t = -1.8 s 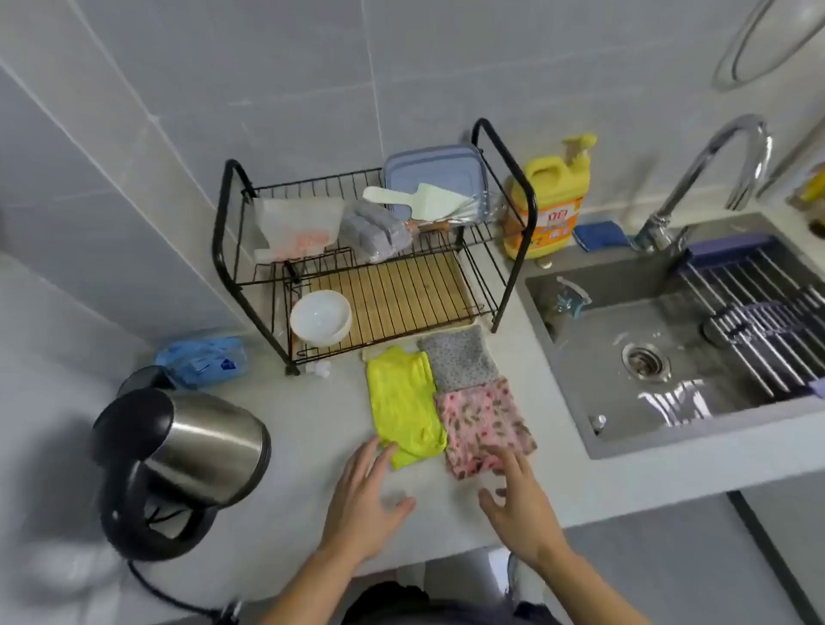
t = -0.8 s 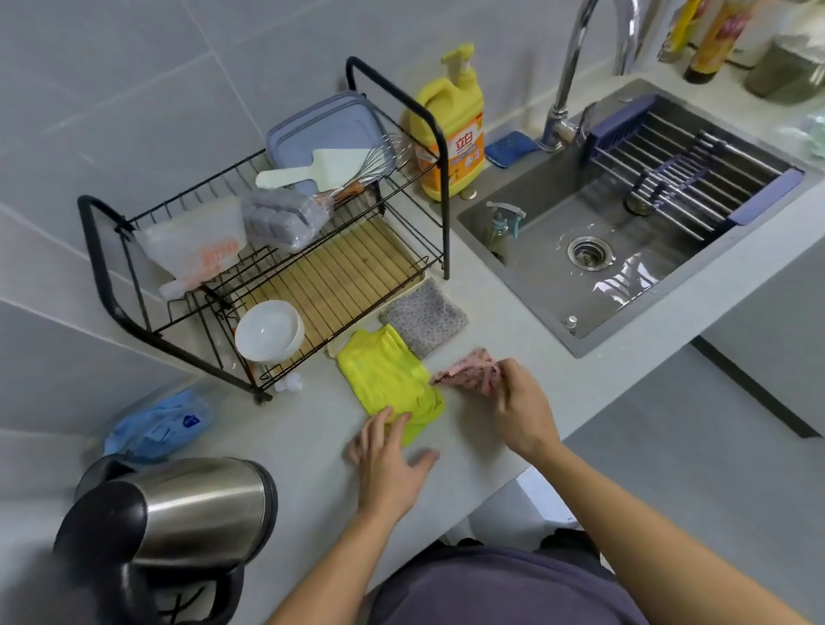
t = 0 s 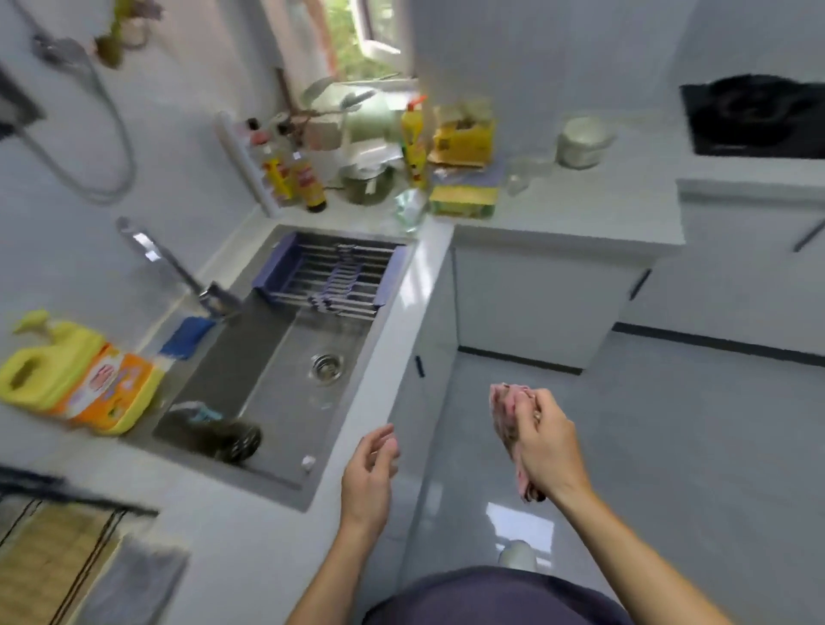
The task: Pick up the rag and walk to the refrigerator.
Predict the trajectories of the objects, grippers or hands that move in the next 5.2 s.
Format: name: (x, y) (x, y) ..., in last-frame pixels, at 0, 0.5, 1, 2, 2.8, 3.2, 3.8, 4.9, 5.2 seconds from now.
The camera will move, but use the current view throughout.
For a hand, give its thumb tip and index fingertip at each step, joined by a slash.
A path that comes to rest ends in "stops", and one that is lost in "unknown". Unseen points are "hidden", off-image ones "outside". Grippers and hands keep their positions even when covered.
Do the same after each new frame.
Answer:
pink patterned rag: (513, 432) (637, 398) (660, 339) outside outside outside outside hidden hidden
left hand: (389, 443)/(395, 430) (515, 361)/(519, 355) (553, 293)/(559, 295) outside outside outside outside unknown
right hand: (521, 395)/(518, 413) (653, 367)/(643, 386) (678, 317)/(670, 332) outside outside outside outside unknown

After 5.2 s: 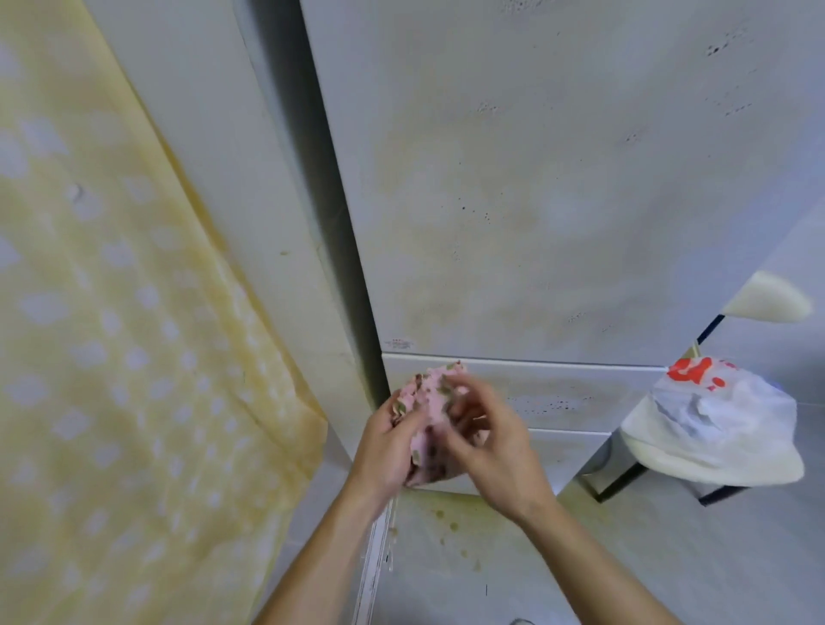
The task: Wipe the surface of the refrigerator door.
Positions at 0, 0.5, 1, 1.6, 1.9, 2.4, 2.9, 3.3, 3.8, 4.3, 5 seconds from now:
pink patterned rag: (429, 423) (415, 322) (430, 108) outside outside outside outside outside outside outside outside
left hand: (427, 406)/(441, 392) (406, 291)/(402, 277) (318, 129)/(329, 77) outside outside outside outside outside outside outside outside
right hand: (440, 426)/(442, 381) (429, 289)/(445, 303) (402, 116)/(412, 65) outside outside outside outside outside unknown

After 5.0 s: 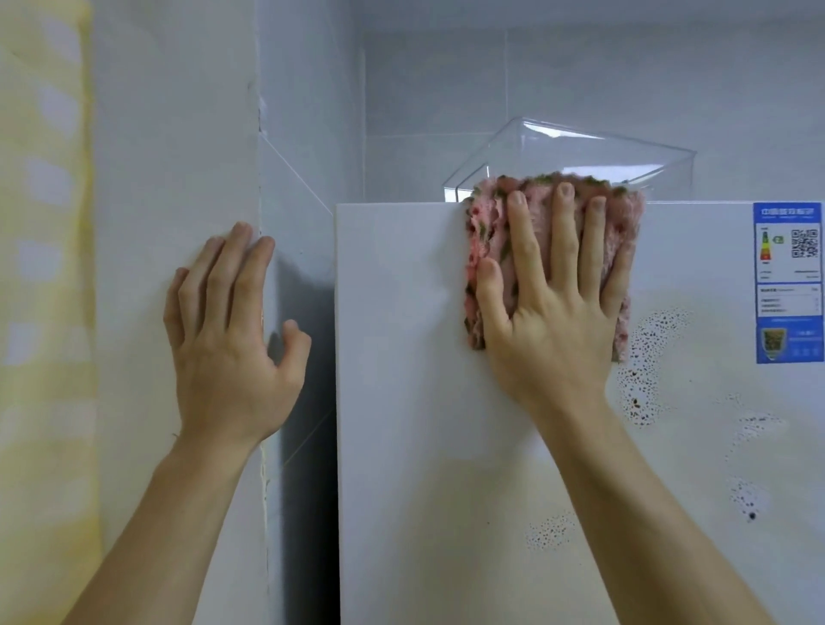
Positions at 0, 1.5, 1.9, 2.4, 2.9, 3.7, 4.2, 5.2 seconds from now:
pink patterned rag: (553, 267) (686, 280) (736, 318) (784, 325) (822, 354) outside (710, 373) (803, 397)
left hand: (282, 319)/(255, 242) (394, 336)/(383, 270) (424, 340)/(423, 277) (448, 337)/(442, 274) (515, 330)/(486, 280) (519, 327)/(488, 279) (421, 345)/(424, 296) (408, 377)/(406, 318)
right hand: (500, 264)/(528, 197) (630, 282)/(658, 215) (680, 315)/(711, 252) (728, 321)/(767, 257) (769, 350)/(799, 290) (796, 349)/outside (653, 364)/(688, 307) (779, 409)/(821, 353)

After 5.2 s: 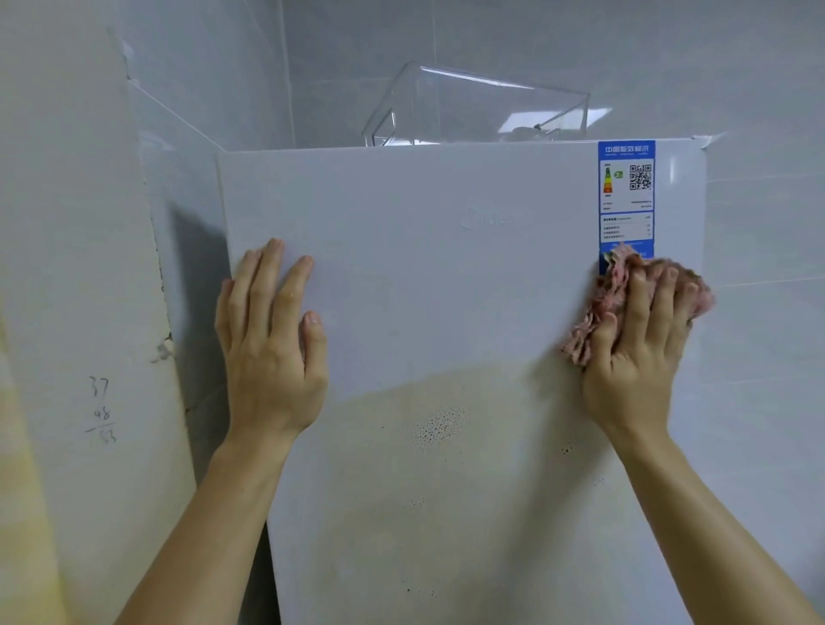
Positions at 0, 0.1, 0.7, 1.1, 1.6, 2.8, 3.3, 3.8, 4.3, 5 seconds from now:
pink patterned rag: (634, 307) (625, 302) (372, 288) (359, 301) (321, 321) (297, 440) (289, 460) (293, 503) (322, 519) (404, 456)
left hand: (303, 311)/(296, 259) (297, 311)/(293, 259) (213, 320)/(208, 270) (220, 335)/(192, 284) (206, 336)/(196, 288) (184, 384)/(144, 328) (186, 399)/(151, 345) (190, 406)/(157, 354) (189, 412)/(164, 358) (292, 427)/(290, 379)
right hand: (616, 318)/(650, 270) (601, 309)/(639, 262) (344, 290)/(349, 218) (327, 306)/(319, 254) (311, 306)/(306, 265) (325, 429)/(288, 393) (312, 457)/(295, 414) (307, 501)/(292, 482) (345, 507)/(321, 493) (422, 444)/(399, 431)

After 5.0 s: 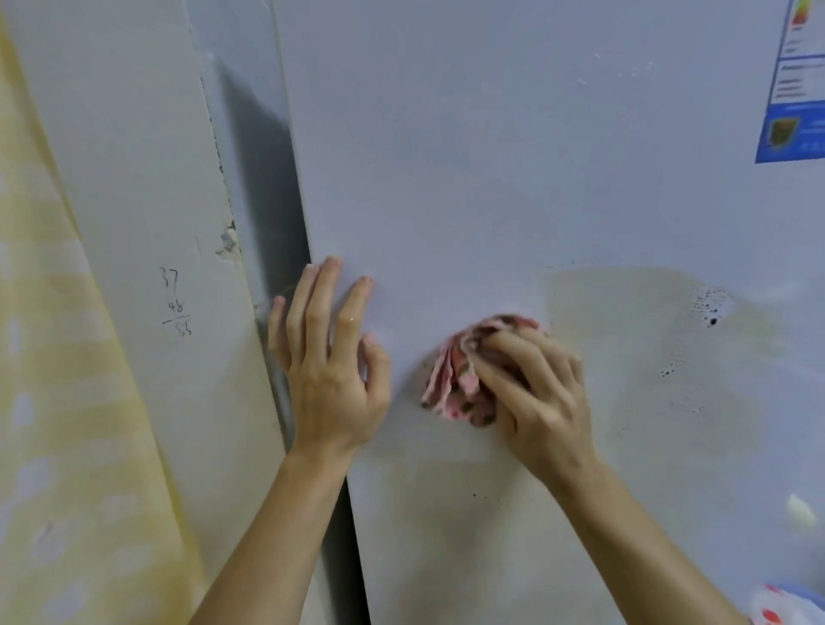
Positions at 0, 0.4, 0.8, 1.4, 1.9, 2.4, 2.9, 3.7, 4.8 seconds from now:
pink patterned rag: (480, 366) (513, 364) (580, 254) (592, 292) (618, 268) (606, 299) (611, 343) (684, 270) (746, 322)
left hand: (360, 330)/(357, 279) (358, 335)/(364, 279) (392, 335)/(367, 280) (406, 341)/(364, 281) (413, 345)/(367, 281) (450, 341)/(406, 280) (469, 351)/(418, 280) (489, 341)/(437, 276) (560, 331)/(516, 263)
right hand: (501, 355)/(473, 340) (532, 358)/(511, 339) (621, 252)/(595, 235) (634, 293)/(601, 271) (657, 278)/(628, 246) (639, 297)/(613, 279) (637, 336)/(618, 322) (709, 266)/(697, 246) (760, 323)/(758, 287)

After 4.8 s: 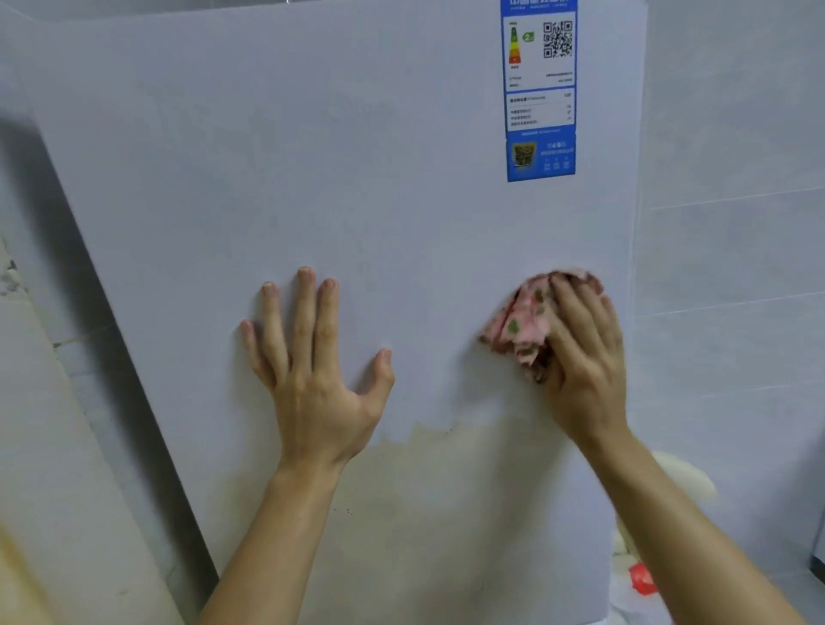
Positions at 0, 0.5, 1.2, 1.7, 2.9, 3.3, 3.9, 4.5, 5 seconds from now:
pink patterned rag: (541, 321) (565, 362) (547, 348) (433, 388) (254, 377) (234, 373) (196, 496) (230, 543) (286, 541)
left hand: (375, 344)/(319, 283) (384, 341)/(341, 274) (381, 341)/(339, 273) (320, 357)/(299, 294) (189, 409)/(182, 332) (138, 412)/(99, 339) (104, 404)/(78, 349) (136, 406)/(109, 353) (187, 420)/(157, 366)
right hand: (550, 321)/(548, 289) (576, 370)/(570, 338) (555, 375)/(551, 322) (418, 408)/(417, 365) (282, 375)/(273, 364) (247, 363)/(241, 363) (212, 480)/(202, 483) (256, 515)/(238, 521) (330, 521)/(297, 516)

